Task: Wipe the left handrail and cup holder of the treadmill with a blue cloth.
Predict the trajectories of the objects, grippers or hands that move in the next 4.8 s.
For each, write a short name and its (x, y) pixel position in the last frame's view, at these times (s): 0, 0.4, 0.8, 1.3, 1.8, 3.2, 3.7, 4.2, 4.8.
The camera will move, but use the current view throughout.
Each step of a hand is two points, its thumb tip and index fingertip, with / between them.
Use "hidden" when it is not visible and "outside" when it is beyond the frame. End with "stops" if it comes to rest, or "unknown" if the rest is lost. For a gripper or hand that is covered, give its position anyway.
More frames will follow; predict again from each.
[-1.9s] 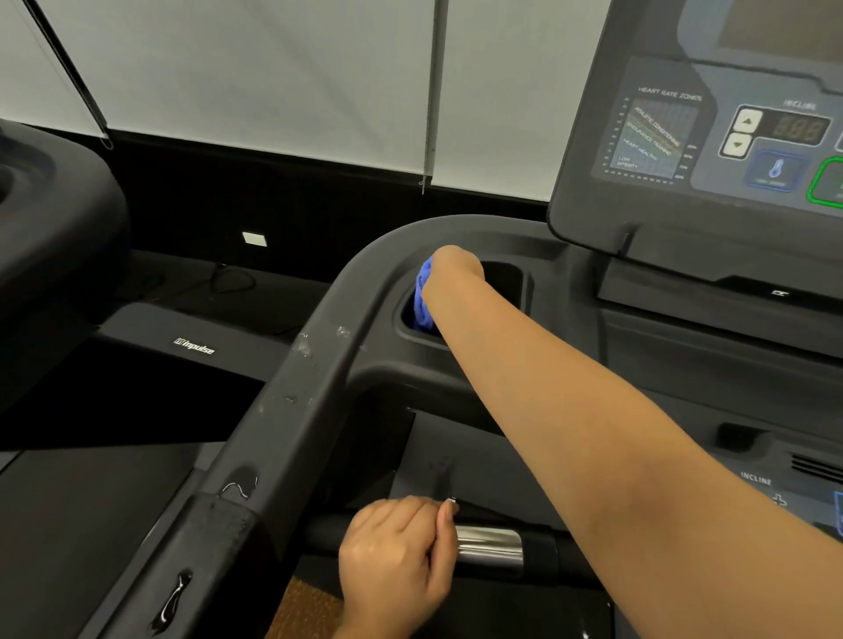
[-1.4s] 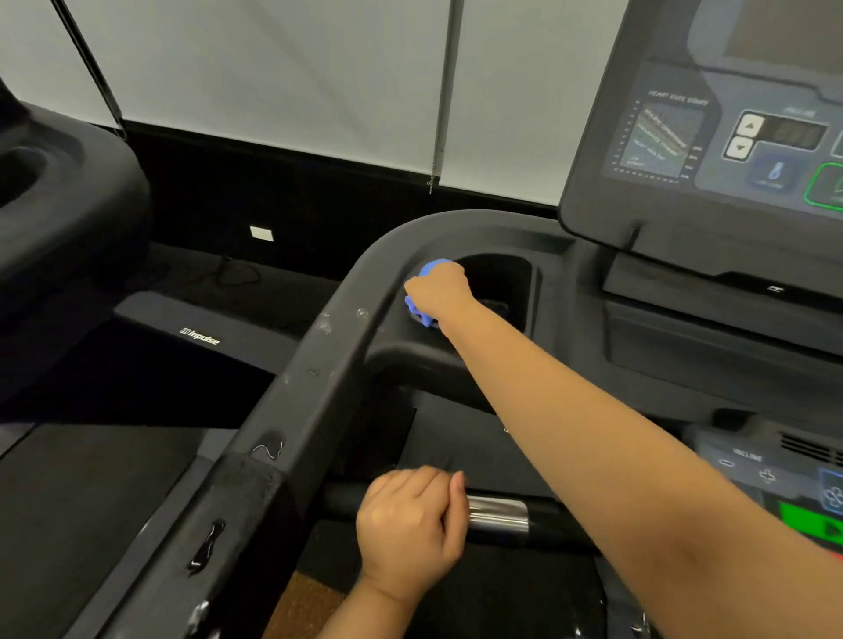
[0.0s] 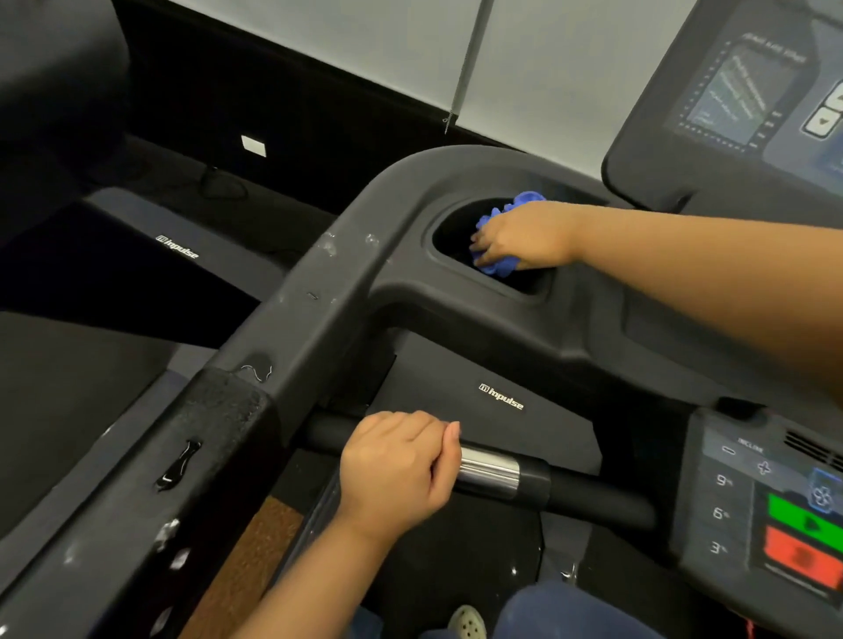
blue cloth: (502, 237) (542, 215) (530, 279) (506, 268) (548, 306) (521, 265) (534, 287) (513, 222) (496, 241)
left hand: (449, 421)/(442, 436) (445, 419)/(440, 437) (446, 417)/(440, 437) (455, 418)/(441, 439) (551, 251)/(549, 229) (548, 232)/(516, 252) (558, 293)/(522, 283) (533, 236)/(528, 207) (473, 252)/(508, 254)
right hand: (499, 264)/(477, 258) (527, 258)/(536, 274) (531, 275)/(531, 280) (524, 275)/(503, 289) (512, 347)/(555, 251) (580, 355)/(626, 283) stops

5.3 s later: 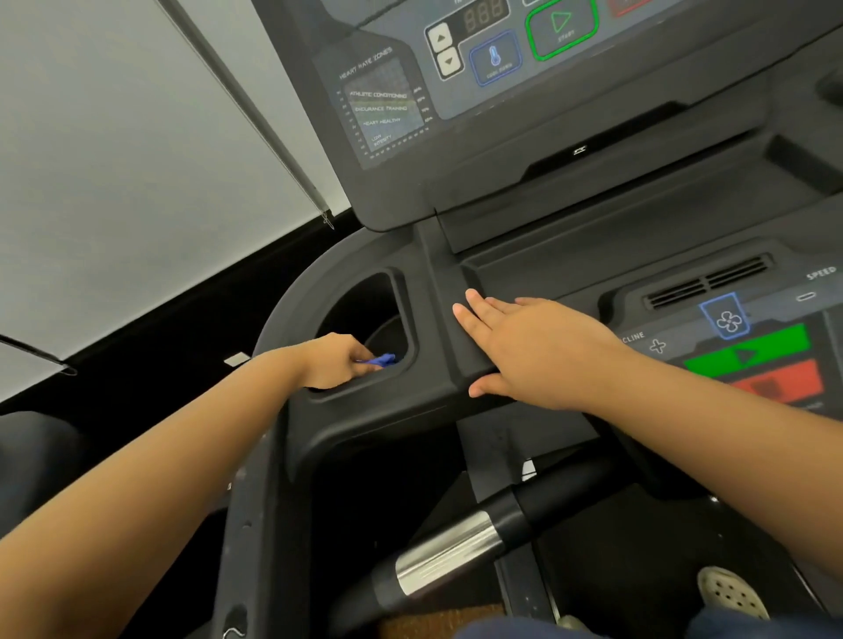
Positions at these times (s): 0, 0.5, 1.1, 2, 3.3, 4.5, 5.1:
blue cloth: (377, 360) (338, 366) (274, 423) (274, 545) (287, 555) (306, 464) outside
left hand: (381, 366)/(379, 371) (365, 352)/(357, 358) (275, 428)/(268, 402) (291, 541)/(287, 477) (293, 577)/(303, 505) (308, 475)/(300, 428) outside
right hand: (463, 383)/(448, 295) (463, 382)/(446, 296) (459, 385)/(445, 298) (459, 392)/(441, 300) (429, 556)/(471, 527) (428, 551)/(484, 520) (424, 552)/(480, 521)

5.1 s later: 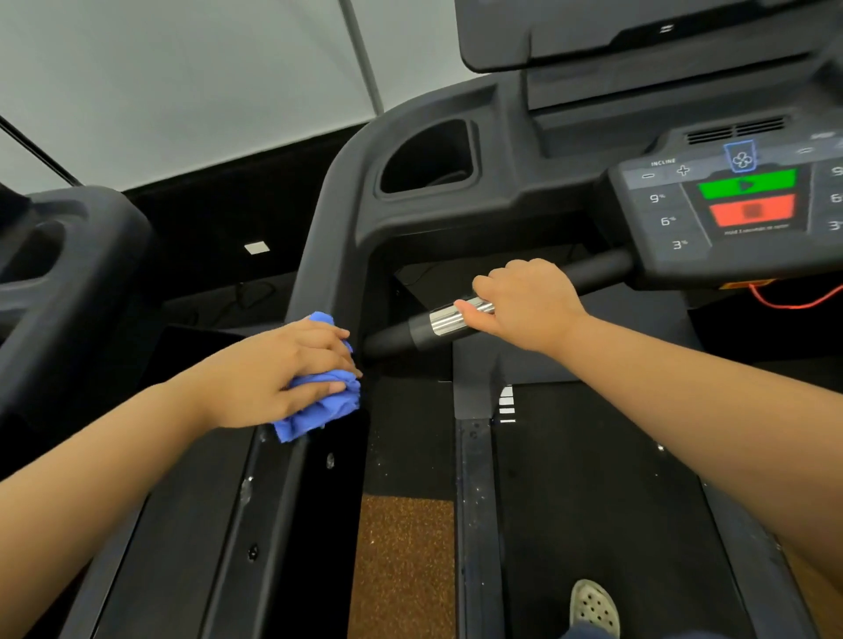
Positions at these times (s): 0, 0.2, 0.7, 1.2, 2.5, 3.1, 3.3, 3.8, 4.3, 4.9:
blue cloth: (320, 393) (333, 319) (373, 285) (364, 367) (314, 305) (326, 558) (322, 514) (351, 421) outside outside
left hand: (337, 379)/(360, 375) (352, 294)/(367, 290) (389, 284)/(377, 286) (371, 375)/(353, 386) (321, 286)/(322, 263) (331, 634)/(344, 611) (332, 524)/(343, 508) (351, 420)/(340, 411) outside outside/(300, 601)
right hand: (458, 299)/(501, 301) (461, 299)/(503, 302) (462, 299)/(503, 303) (461, 302)/(506, 304) (460, 300)/(494, 298) (454, 402)/(452, 369) (452, 504)/(436, 462) outside/(338, 594) outside/(326, 603) outside/(339, 598)

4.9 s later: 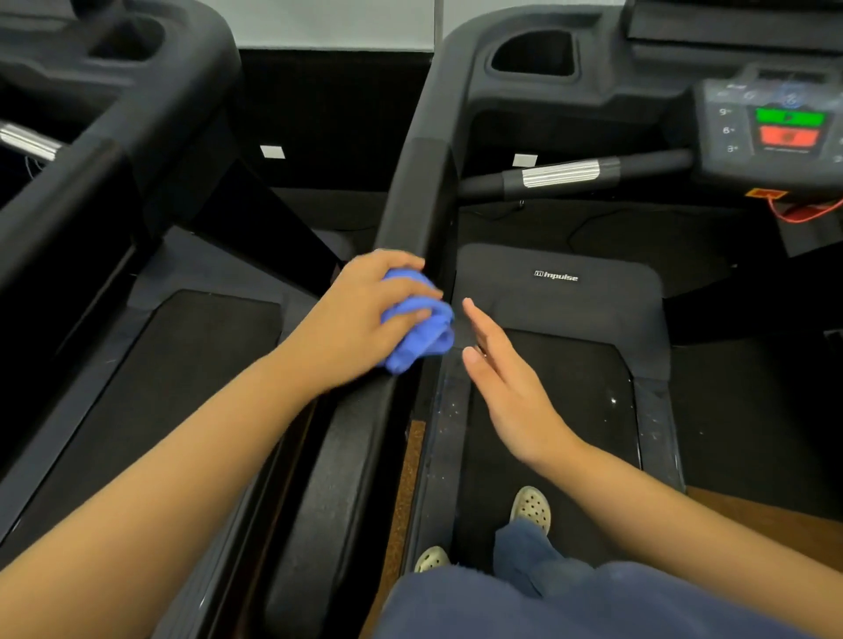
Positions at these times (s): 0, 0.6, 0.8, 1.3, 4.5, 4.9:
blue cloth: (416, 320) (445, 241) (424, 284) (393, 294) (394, 185) (315, 454)
left hand: (418, 310)/(435, 298) (445, 201)/(440, 222) (427, 237)/(447, 226) (344, 331)/(352, 312) (289, 406)/(317, 407) (289, 404)/(330, 412)
right hand: (463, 351)/(464, 302) (460, 333)/(446, 292) (433, 269)/(426, 230) (343, 291)/(359, 271) (377, 199)/(386, 171) (276, 512)/(266, 462)

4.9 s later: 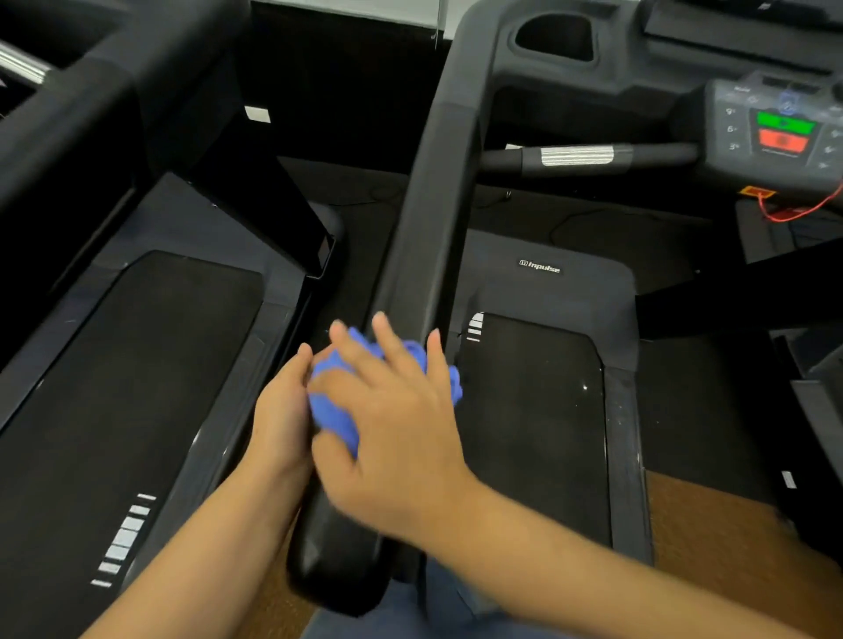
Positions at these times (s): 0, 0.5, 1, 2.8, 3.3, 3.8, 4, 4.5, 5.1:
blue cloth: (362, 387) (456, 344) (481, 173) hidden hidden (502, 355) (591, 269) (738, 208) outside
left hand: (322, 347)/(365, 357) (371, 322)/(372, 306) (414, 387)/(407, 307) (359, 215)/(385, 180) (356, 234)/(392, 226) (452, 246)/(503, 258) (514, 217)/(555, 266) (797, 151)/(782, 197) outside
right hand: (330, 436)/(311, 394) (447, 332)/(461, 298) (467, 183)/(481, 179) unknown

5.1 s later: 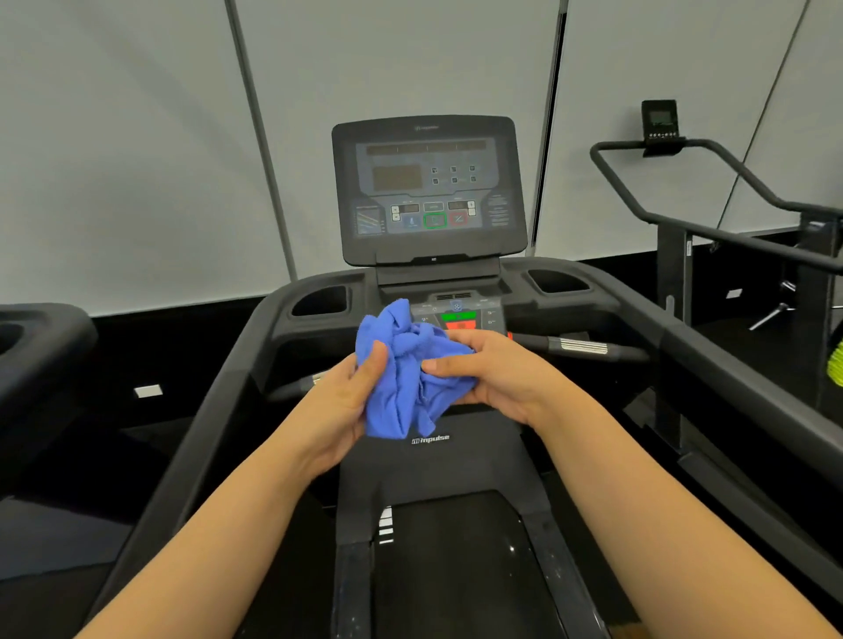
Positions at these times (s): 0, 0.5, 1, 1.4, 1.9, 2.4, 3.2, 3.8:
blue cloth: (410, 369) (477, 359) (457, 317) (451, 320) (506, 302) (686, 334) outside outside
left hand: (394, 339)/(422, 343) (445, 355)/(452, 370) (474, 298)/(451, 299) (456, 252)/(438, 296) (504, 279)/(507, 287) (693, 301)/(693, 311) outside/(837, 404) outside/(841, 430)
right hand: (424, 370)/(415, 353) (492, 366)/(496, 322) (473, 320)/(462, 293) (450, 291)/(441, 293) (512, 298)/(520, 279) (702, 305)/(706, 285) outside outside

